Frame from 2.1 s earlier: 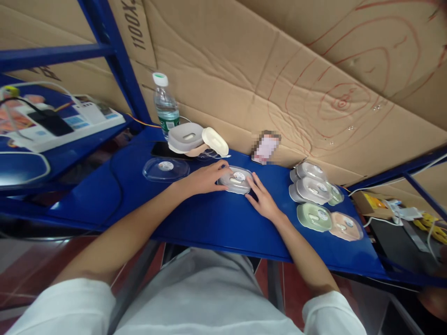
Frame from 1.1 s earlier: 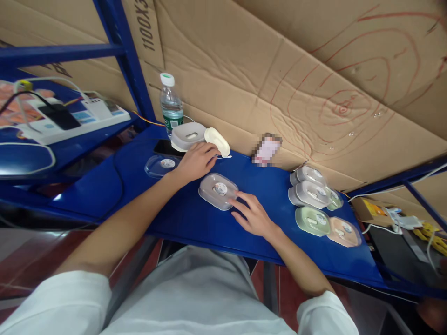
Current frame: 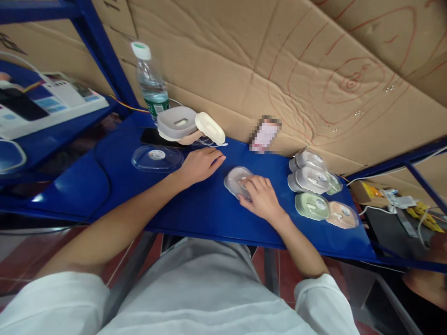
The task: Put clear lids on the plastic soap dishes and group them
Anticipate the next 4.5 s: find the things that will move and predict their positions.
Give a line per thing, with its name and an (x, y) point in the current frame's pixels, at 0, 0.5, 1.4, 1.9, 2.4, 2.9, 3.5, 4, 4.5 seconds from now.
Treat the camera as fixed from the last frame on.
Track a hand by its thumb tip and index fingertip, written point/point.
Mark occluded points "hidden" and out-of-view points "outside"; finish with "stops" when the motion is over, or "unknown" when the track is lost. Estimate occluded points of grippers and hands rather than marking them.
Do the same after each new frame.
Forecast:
grey soap dish with clear lid: (240, 182) (272, 165) (277, 159) stops
cream soap dish base: (210, 128) (210, 128) (207, 138) (206, 139) (227, 168) (227, 168) hidden hidden hidden
grey slotted soap dish tray: (177, 121) (177, 121) (177, 121) (177, 121) (177, 121) (196, 123) (231, 164) (230, 167) (233, 171)
left hand: (223, 158)/(222, 159) (211, 150)/(218, 143) (210, 155)/(219, 153) (208, 157)/(213, 156) (208, 147)/(210, 141) (204, 138)/(204, 130) (231, 177)/(235, 168) (228, 185)/(237, 173) (228, 187)/(237, 178)
right hand: (239, 194)/(239, 184) (277, 175)/(274, 164) (256, 177)/(260, 162) (250, 182)/(250, 169) (246, 187)/(238, 180) (245, 188)/(237, 181) (248, 182)/(246, 168) (247, 182)/(246, 166) (248, 182)/(244, 172)

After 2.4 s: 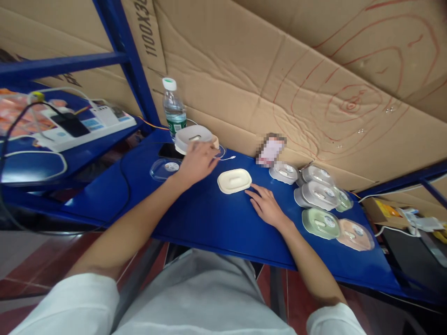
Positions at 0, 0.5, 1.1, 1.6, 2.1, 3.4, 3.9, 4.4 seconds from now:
grey slotted soap dish tray: (193, 138) (208, 139) (238, 176) (237, 180) (240, 184) (240, 186) (244, 184) (244, 187)
clear lid with round sticker: (169, 169) (169, 169) (169, 169) (169, 169) (169, 169) (206, 177) (217, 171) (245, 184)
left hand: (218, 160)/(220, 155) (215, 153)/(215, 145) (237, 189)/(242, 181) (234, 197)/(243, 185) (235, 199)/(244, 191) (205, 189)/(218, 174) (221, 181)/(220, 168) (240, 199)/(245, 180)
right hand: (252, 200)/(244, 192) (252, 200)/(244, 193) (254, 194)/(253, 181) (253, 195)/(253, 179) (255, 195)/(251, 184) (252, 196)/(252, 189) (252, 196)/(254, 190) (250, 197)/(250, 180)

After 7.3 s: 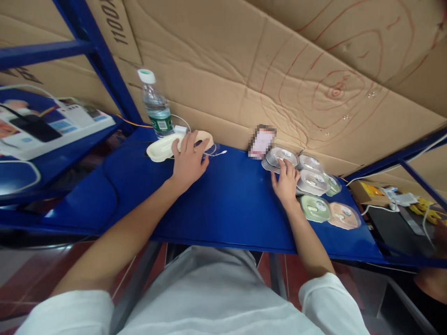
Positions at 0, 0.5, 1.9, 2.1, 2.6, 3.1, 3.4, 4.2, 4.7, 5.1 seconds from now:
cream soap dish base: (164, 147) (164, 147) (233, 188) (232, 188) hidden hidden hidden hidden hidden hidden
peach slotted soap dish tray: (199, 141) (204, 146) (237, 178) (236, 178) (235, 177) (234, 180) (232, 181) stops
clear lid with round sticker: (208, 150) (208, 150) (208, 150) (208, 150) (208, 150) (208, 150) (208, 150) (231, 183) stops
left hand: (207, 157)/(209, 141) (206, 160)/(209, 153) (224, 194)/(234, 172) (226, 195)/(233, 177) (230, 193)/(227, 179) (229, 196)/(227, 182) (220, 168)/(218, 154) (229, 200)/(237, 175) (226, 202)/(236, 171) (231, 197)/(237, 170)
right hand: (274, 172)/(278, 159) (259, 179)/(258, 168) (248, 190)/(238, 185) (250, 190)/(237, 184) (250, 185)/(243, 173) (244, 189)/(241, 183) (243, 193)/(237, 184) (242, 194)/(237, 178) (240, 197)/(235, 179) (242, 193)/(236, 178)

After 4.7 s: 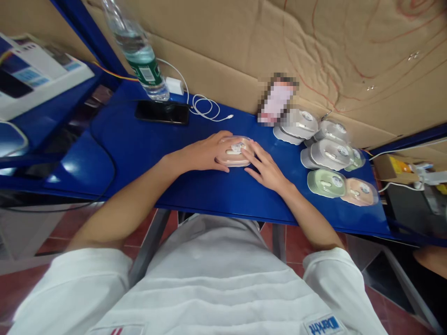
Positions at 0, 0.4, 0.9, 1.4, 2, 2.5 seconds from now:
peach slotted soap dish tray: (235, 153) (237, 152) (244, 150) (260, 144) (258, 144) (279, 146)
clear lid with round sticker: (235, 150) (237, 149) (245, 147) (262, 141) (259, 141) (280, 143)
left hand: (231, 173)/(243, 139) (236, 169)/(245, 137) (229, 158)/(234, 126) (228, 155)/(239, 137) (232, 158)/(242, 141) (231, 160)/(240, 150)
right hand: (247, 168)/(241, 148) (250, 164)/(243, 147) (251, 163)/(250, 149) (262, 152)/(268, 143) (255, 157)/(258, 143) (272, 150)/(278, 136)

